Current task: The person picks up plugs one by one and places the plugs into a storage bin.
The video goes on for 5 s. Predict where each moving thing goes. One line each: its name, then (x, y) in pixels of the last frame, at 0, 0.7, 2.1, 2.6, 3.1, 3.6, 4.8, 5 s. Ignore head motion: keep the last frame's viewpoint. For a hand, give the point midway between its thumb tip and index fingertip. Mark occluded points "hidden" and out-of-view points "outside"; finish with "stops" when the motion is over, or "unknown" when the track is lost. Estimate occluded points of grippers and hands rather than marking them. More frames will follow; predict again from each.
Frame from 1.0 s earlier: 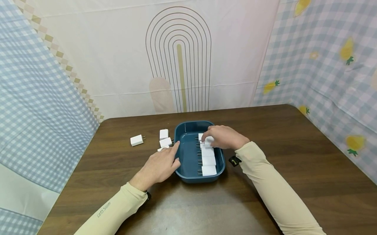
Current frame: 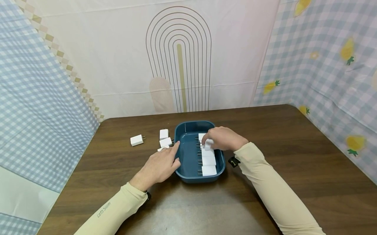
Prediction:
left hand: (180, 150) (181, 150) (182, 148) (166, 147) (166, 152) (166, 153) (162, 152) (162, 152)

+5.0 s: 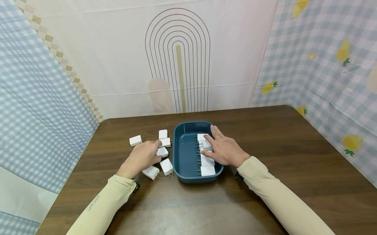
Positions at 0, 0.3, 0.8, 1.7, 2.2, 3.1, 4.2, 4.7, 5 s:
white plug: (162, 152) (161, 150) (161, 148) (169, 146) (176, 149) (185, 164) (187, 167) stops
left hand: (161, 152) (161, 149) (162, 145) (172, 146) (178, 148) (188, 164) (189, 169) stops

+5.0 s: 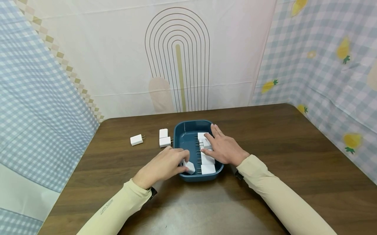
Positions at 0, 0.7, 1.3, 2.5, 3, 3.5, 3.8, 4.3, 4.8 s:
left hand: (189, 167) (190, 166) (191, 167) (191, 170) (191, 171) (191, 159) (183, 146) (174, 133) (170, 142)

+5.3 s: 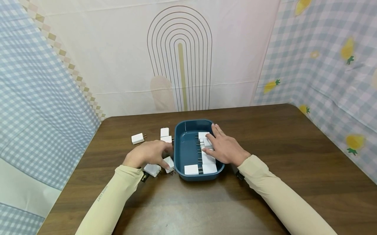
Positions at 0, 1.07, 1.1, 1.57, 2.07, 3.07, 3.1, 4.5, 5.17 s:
white plug: (168, 164) (168, 161) (168, 160) (167, 153) (165, 145) (177, 146) (177, 146) (186, 154) (185, 154)
left hand: (172, 162) (170, 164) (170, 163) (169, 155) (168, 148) (183, 147) (183, 147) (190, 154) (188, 154)

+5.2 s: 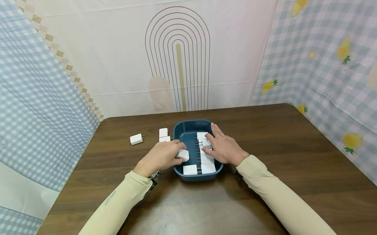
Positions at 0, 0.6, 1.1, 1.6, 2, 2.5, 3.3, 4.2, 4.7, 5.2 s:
white plug: (183, 155) (182, 156) (183, 157) (184, 158) (184, 158) (185, 158) (185, 159) (187, 159) stops

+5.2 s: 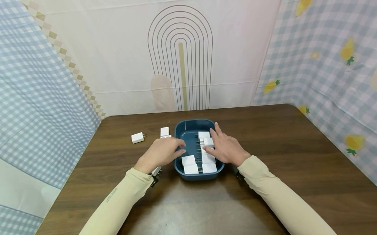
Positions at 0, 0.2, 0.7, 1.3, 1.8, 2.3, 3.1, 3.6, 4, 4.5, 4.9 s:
white plug: (166, 137) (166, 137) (166, 137) (166, 137) (167, 140) (167, 141) (168, 143) stops
left hand: (186, 150) (184, 143) (174, 133) (166, 130) (168, 141) (168, 143) (167, 144) stops

